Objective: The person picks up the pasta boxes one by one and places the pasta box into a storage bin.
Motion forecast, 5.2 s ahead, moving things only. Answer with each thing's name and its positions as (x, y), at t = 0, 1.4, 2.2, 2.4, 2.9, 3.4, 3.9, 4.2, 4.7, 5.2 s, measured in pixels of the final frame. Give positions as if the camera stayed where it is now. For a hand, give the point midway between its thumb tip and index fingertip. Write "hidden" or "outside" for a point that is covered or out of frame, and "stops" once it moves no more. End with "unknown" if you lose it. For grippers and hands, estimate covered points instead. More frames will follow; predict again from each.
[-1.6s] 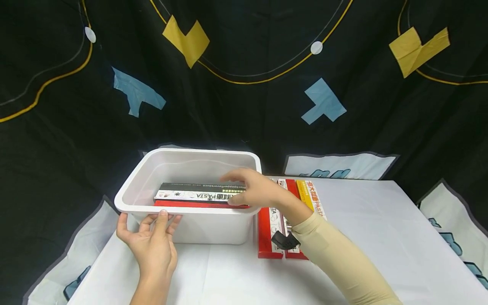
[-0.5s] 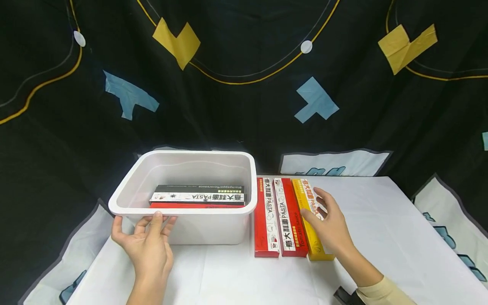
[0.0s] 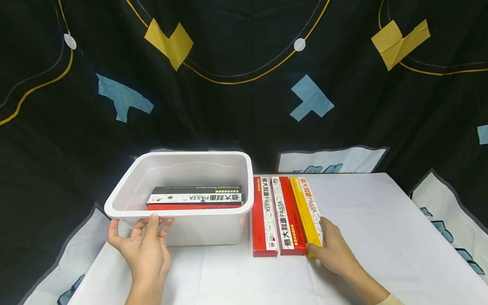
yellow and white pasta box: (308, 213) (318, 207) (337, 194) (334, 183) (288, 167) (225, 175) (199, 184) (193, 182) (188, 182) (195, 188)
right hand: (307, 229) (322, 222) (350, 204) (350, 196) (315, 178) (253, 174) (222, 176) (215, 172) (215, 173) (230, 167)

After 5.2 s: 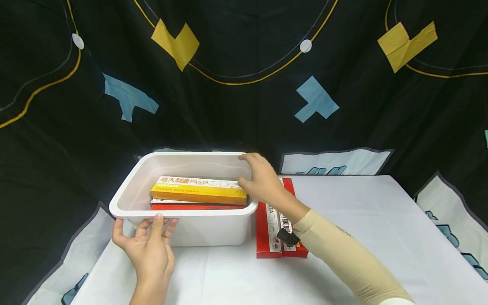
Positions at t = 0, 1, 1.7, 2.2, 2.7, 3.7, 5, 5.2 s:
red and white pasta box: (288, 224) (291, 215) (289, 214) (290, 210) (304, 201) (316, 172) (196, 196) (193, 196)
right hand: (234, 167) (285, 219) (286, 228) (289, 227) (311, 211) (341, 181) (217, 189) (214, 191)

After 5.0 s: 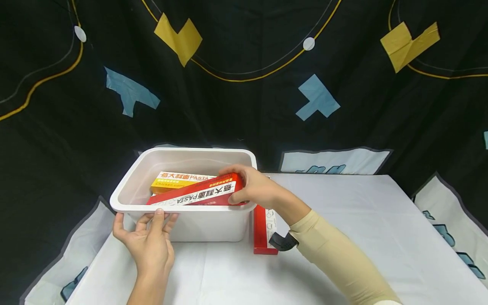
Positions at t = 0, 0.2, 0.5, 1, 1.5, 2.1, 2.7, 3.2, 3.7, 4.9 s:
red and white pasta box: (265, 217) (265, 217) (265, 217) (265, 217) (265, 211) (270, 205) (298, 198) (318, 177) (268, 151) hidden
right hand: (218, 186) (215, 188) (219, 186) (262, 182) (257, 222) (267, 225) (313, 202) (347, 181) (307, 150) unknown

